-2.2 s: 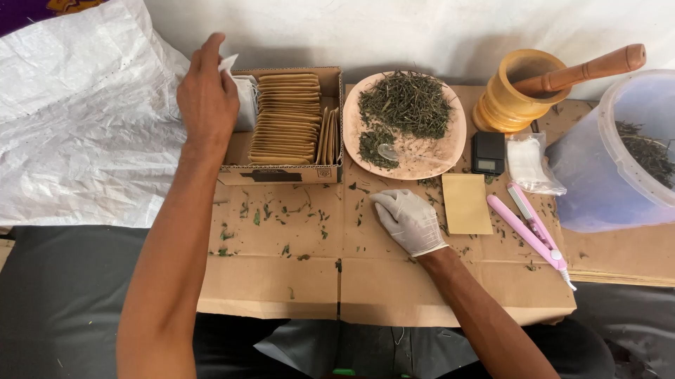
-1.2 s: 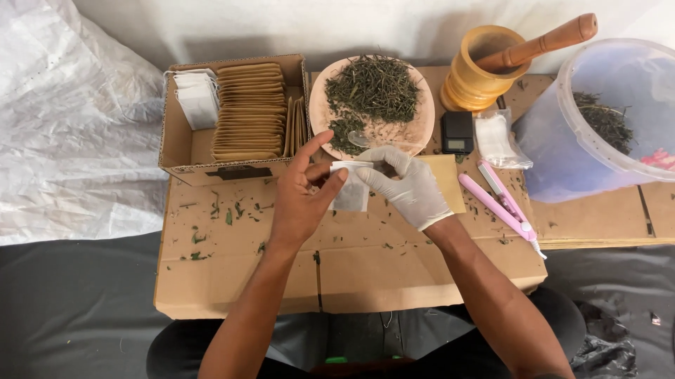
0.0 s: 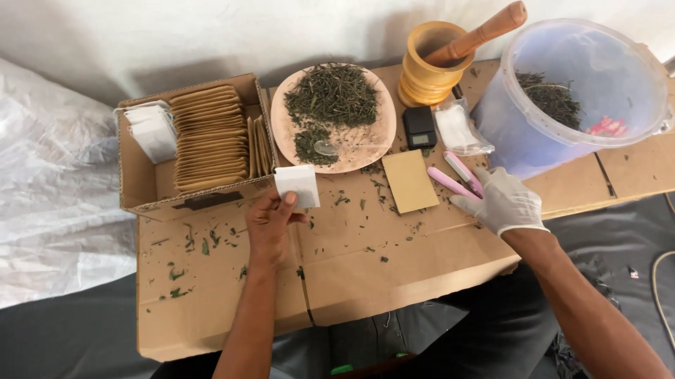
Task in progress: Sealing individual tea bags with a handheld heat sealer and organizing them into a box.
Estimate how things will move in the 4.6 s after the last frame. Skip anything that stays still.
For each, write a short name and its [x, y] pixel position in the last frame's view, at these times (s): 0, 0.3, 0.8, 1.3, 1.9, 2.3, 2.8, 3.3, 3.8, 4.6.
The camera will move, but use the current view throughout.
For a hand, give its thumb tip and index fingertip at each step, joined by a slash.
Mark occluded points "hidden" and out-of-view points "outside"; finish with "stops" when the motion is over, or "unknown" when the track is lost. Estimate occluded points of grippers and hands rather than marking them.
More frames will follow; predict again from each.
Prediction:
white tea bag: [298, 186] [295, 190] [327, 206] [331, 202] [328, 199] [328, 197] [328, 198] hidden hidden hidden
pink handheld heat sealer: [468, 185] [468, 184] [397, 214] [352, 209] [343, 207] [343, 206] [342, 208] [339, 210] stops
left hand: [292, 193]/[294, 187] [288, 200]/[289, 190] [319, 213]/[323, 203] [324, 211]/[324, 202] [325, 212]/[326, 204] [325, 213]/[326, 203] [331, 216]/[327, 193] [326, 216]/[322, 197] [322, 213]/[320, 201] [320, 212]/[318, 201]
right hand: [456, 203]/[474, 174] [462, 196]/[473, 181] [396, 230]/[388, 217] [346, 229]/[349, 192] [336, 224]/[337, 195] [336, 223]/[338, 198] [338, 223]/[338, 200] [338, 226]/[336, 204] [332, 226]/[333, 205] [332, 223]/[333, 204]

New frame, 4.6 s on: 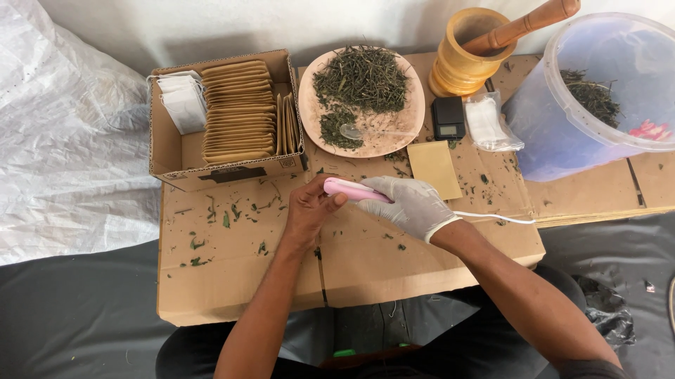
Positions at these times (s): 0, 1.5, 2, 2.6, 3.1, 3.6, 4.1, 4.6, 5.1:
white tea bag: hidden [352, 197] [338, 193] [349, 196] stops

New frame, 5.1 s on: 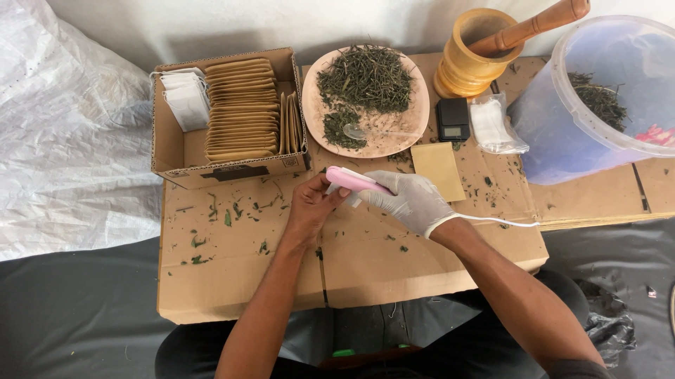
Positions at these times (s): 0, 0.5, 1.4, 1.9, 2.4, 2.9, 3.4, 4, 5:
right hand: [356, 195]/[357, 177] [358, 196]/[359, 179] [364, 185]/[362, 185] [369, 186]/[364, 186] [367, 184]/[365, 183] [363, 185]/[364, 181] [358, 196]/[360, 179] stops

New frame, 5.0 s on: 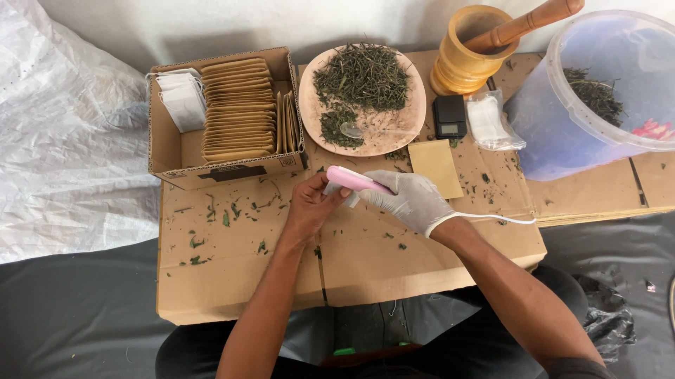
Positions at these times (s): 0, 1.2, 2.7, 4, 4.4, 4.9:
white tea bag: [349, 193] [347, 188] [349, 189] [346, 179] stops
pink handheld heat sealer: [365, 183] [365, 184] [367, 187] [499, 160] [503, 171] [505, 170]
left hand: [352, 189]/[347, 178] [347, 185]/[345, 180] [347, 184]/[349, 182] [336, 181]/[336, 173] stops
right hand: [357, 194]/[358, 177] [355, 190]/[359, 174] [360, 191]/[363, 176] [470, 168]/[487, 143] [471, 183]/[490, 158] [467, 187]/[492, 153]

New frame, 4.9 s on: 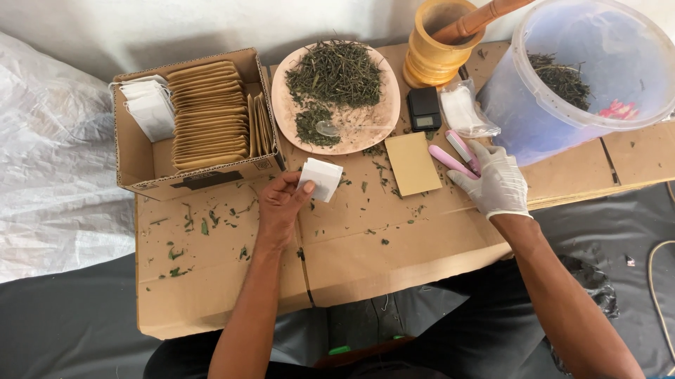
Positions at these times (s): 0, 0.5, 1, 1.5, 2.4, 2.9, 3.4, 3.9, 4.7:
white tea bag: [321, 180] [318, 178] [317, 177] [316, 181] [327, 192] [325, 176] [370, 160] [367, 201] [381, 202]
brown paper envelope: [412, 163] [412, 163] [410, 160] [408, 129] [323, 186] [314, 183] [316, 186] [337, 194] [355, 186]
left hand: [313, 183]/[310, 174] [308, 182]/[307, 175] [308, 181]/[308, 176] [306, 186]/[305, 180] [320, 197]/[319, 187] [313, 190]/[310, 173] [305, 187]/[310, 186] [323, 189]/[339, 197] [353, 170]/[347, 174]
right hand: [444, 179]/[467, 144] [415, 201]/[413, 174] [430, 180]/[423, 181] [428, 141]/[426, 126] [335, 175]/[333, 160] [336, 169]/[334, 161] [381, 146]/[368, 140] [358, 181]/[358, 172] [357, 186]/[372, 182]

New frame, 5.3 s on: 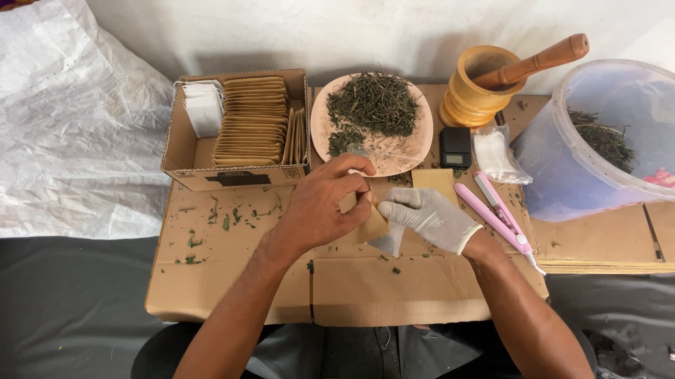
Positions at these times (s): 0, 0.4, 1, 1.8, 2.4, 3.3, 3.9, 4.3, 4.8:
white tea bag: [389, 240] [390, 245] [404, 241] hidden hidden [399, 199] [384, 191] [376, 190] [377, 197]
brown paper envelope: [370, 221] [369, 226] [372, 216] [377, 228] [374, 222] [371, 219] [364, 211] stops
left hand: [368, 198]/[357, 202] [373, 202]/[363, 207] [371, 236]/[396, 173] [383, 250]/[402, 196] [383, 244]/[389, 194] [390, 246]/[376, 182] [388, 238]/[362, 175] [386, 227]/[358, 174] [385, 230]/[362, 184]
right hand: [377, 208]/[381, 218] [385, 220]/[381, 214] [387, 226]/[390, 220] [404, 231]/[392, 226] [393, 235]/[387, 218] [404, 195]/[403, 183] [386, 195]/[381, 184] [378, 196]/[382, 159] [380, 207]/[383, 200]

